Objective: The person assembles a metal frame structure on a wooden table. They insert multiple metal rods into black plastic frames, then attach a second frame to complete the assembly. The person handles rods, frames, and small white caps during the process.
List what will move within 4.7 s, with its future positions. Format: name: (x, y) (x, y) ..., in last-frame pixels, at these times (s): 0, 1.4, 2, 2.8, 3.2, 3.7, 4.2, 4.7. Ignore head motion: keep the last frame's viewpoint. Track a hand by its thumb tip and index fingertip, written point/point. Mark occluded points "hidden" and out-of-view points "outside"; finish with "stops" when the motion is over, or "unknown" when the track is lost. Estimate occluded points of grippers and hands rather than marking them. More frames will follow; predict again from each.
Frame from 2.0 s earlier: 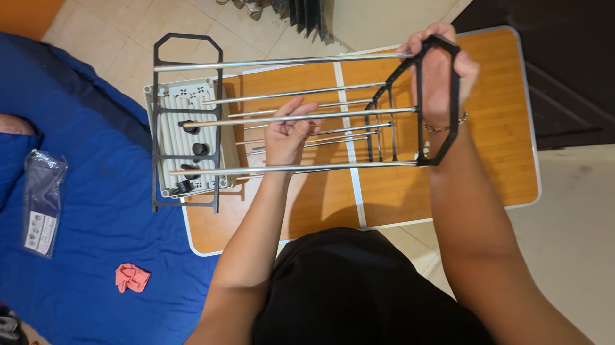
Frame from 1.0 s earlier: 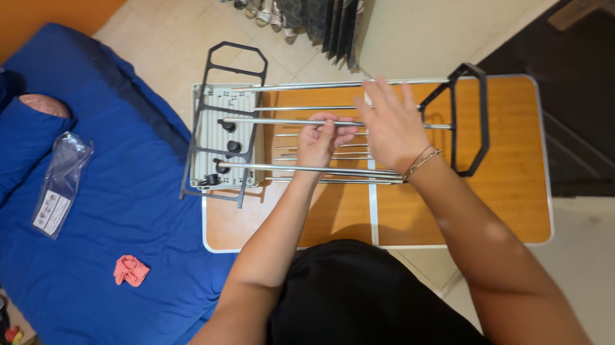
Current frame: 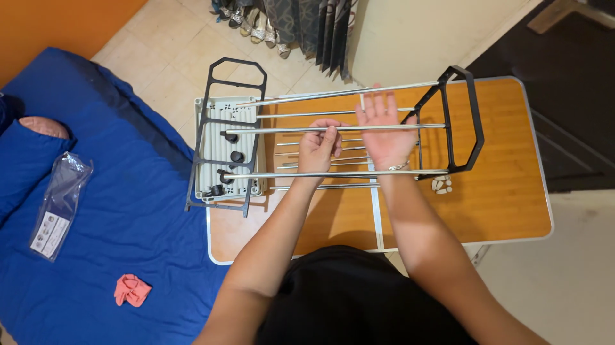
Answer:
black plastic frame with metal rods: (375, 128) (385, 141) (384, 140) (388, 144) stops
black plastic ladder-shaped side frame: (230, 131) (230, 131) (232, 133) (187, 110) (128, 154) (157, 150) (220, 135) (230, 147)
left hand: (332, 127)/(337, 126) (247, 177)/(234, 174) (262, 159)/(260, 162) (207, 171)/(202, 170) (200, 224)/(202, 221) (241, 211)/(240, 209) (260, 193)/(259, 187) (268, 194)/(264, 189)
right hand: (417, 116)/(389, 88) (441, 125)/(404, 91) (447, 122)/(409, 87) (447, 124)/(406, 89) stops

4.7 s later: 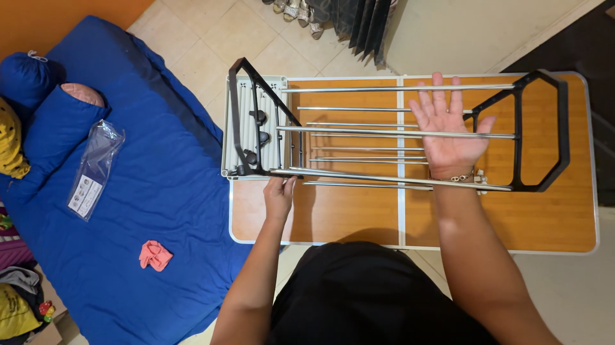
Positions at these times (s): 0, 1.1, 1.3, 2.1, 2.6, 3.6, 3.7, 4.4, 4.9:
black plastic frame with metal rods: (423, 134) (426, 134) (428, 136) (422, 138) (418, 141) (419, 143) (418, 144) (413, 152) (421, 157)
black plastic ladder-shaped side frame: (259, 125) (270, 129) (269, 125) (360, 140) (345, 136) (261, 134) (266, 132) stops
left hand: (293, 176)/(290, 170) (299, 185)/(289, 165) (278, 186)/(265, 150) (358, 209)/(309, 141) (387, 175)/(378, 147) (232, 126)/(227, 107) (241, 127)/(236, 104) stops
right hand: (496, 115)/(453, 75) (505, 105)/(450, 72) (502, 109)/(450, 75) (490, 112)/(445, 80) (489, 115)/(444, 83) (471, 115)/(434, 90) (460, 110)/(425, 91) (401, 116)/(402, 101) (367, 115)/(353, 99)

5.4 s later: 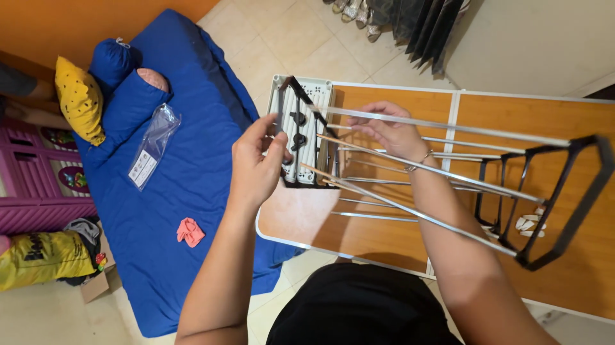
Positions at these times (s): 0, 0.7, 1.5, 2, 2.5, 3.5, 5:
black plastic frame with metal rods: (456, 177) (458, 180) (452, 182) (448, 184) (463, 188) (492, 213) (489, 220)
black plastic ladder-shaped side frame: (303, 136) (296, 135) (289, 133) (290, 126) (306, 122) (371, 85) (366, 80)
left hand: (282, 134)/(283, 117) (278, 127)/(277, 99) (262, 127)/(271, 72) (267, 113)/(287, 62) (284, 110)/(301, 55) (363, 59)/(405, 13) (346, 57)/(395, 15)
right hand: (370, 120)/(363, 108) (376, 106)/(358, 98) (367, 106)/(350, 96) (377, 106)/(363, 92) (391, 102)/(379, 87) (468, 101)/(464, 82) (459, 102)/(457, 83)

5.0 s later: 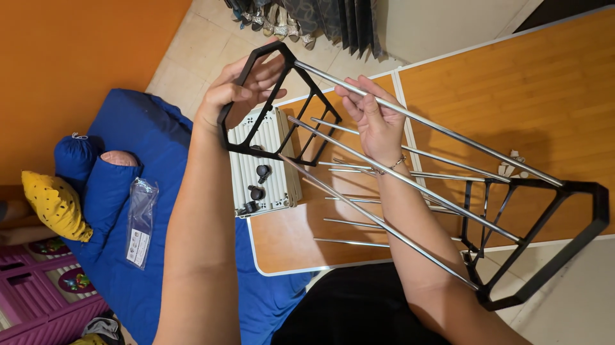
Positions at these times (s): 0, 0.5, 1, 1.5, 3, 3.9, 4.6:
black plastic ladder-shaped side frame: (274, 107) (274, 107) (273, 106) (274, 108) (274, 107) (276, 120) (271, 122)
left hand: (241, 97)/(275, 42) (240, 101)/(276, 41) (241, 100)/(276, 43) (245, 103)/(280, 44) (220, 67)/(280, 60) (311, 108)/(314, 94) (306, 110)/(308, 99)
right hand: (368, 95)/(361, 78) (370, 97)/(359, 82) (370, 97)/(360, 82) (367, 95)/(356, 83) (337, 126)/(332, 118) (346, 111)/(338, 99) (346, 111)/(338, 98)

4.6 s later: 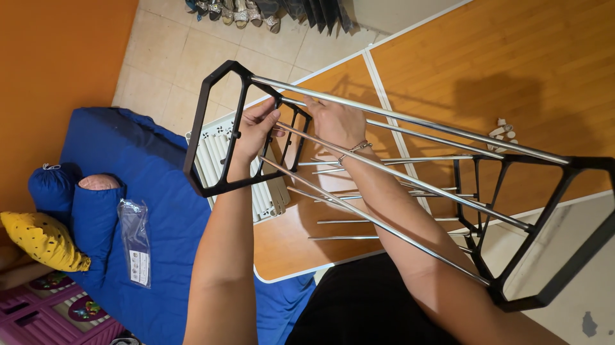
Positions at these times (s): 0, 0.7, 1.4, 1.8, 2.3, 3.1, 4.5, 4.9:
black plastic frame with metal rods: (437, 192) (435, 190) (440, 188) (446, 193) (446, 173) (449, 185) (453, 206) (454, 206)
black plastic ladder-shaped side frame: (242, 132) (244, 133) (252, 133) (256, 124) (260, 123) (256, 140) (253, 157) (252, 156)
left hand: (277, 113)/(276, 100) (279, 113)/(284, 102) (281, 121)/(282, 103) (282, 122)/(285, 125) (282, 123)/(285, 127) (283, 127)/(283, 133) (305, 119)/(307, 122) (305, 119)/(306, 123)
right hand: (318, 111)/(306, 97) (319, 112)/(305, 98) (331, 114)/(328, 90) (354, 138)/(344, 124) (355, 149)/(353, 144) (346, 132)/(340, 126) (342, 128)/(337, 121) (340, 125)/(341, 124)

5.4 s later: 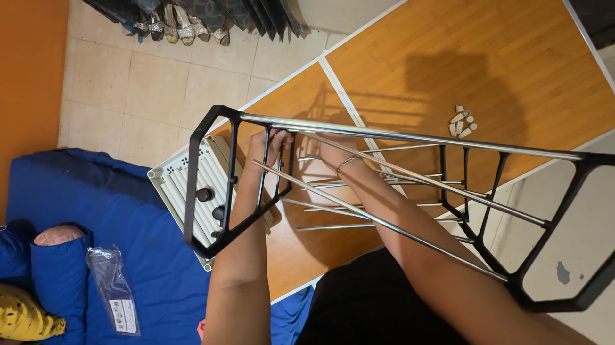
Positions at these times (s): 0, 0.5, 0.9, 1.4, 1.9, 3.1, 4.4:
black plastic frame with metal rods: (442, 187) (442, 188) (438, 181) (443, 177) (443, 180) (452, 193) (449, 167)
black plastic ladder-shaped side frame: (237, 179) (235, 181) (237, 180) (249, 175) (241, 188) (245, 209) (251, 189)
left hand: (284, 130)/(288, 132) (283, 131)/(286, 133) (281, 135)/(282, 136) (287, 139)/(285, 145) (287, 149)/(283, 140) (297, 139)/(298, 140) (278, 129)/(286, 132)
right hand: (319, 129)/(319, 127) (312, 128)/(312, 128) (315, 132)/(311, 126) (342, 152)/(337, 148) (315, 123)/(316, 109) (321, 119)/(326, 109) (314, 113)/(318, 107)

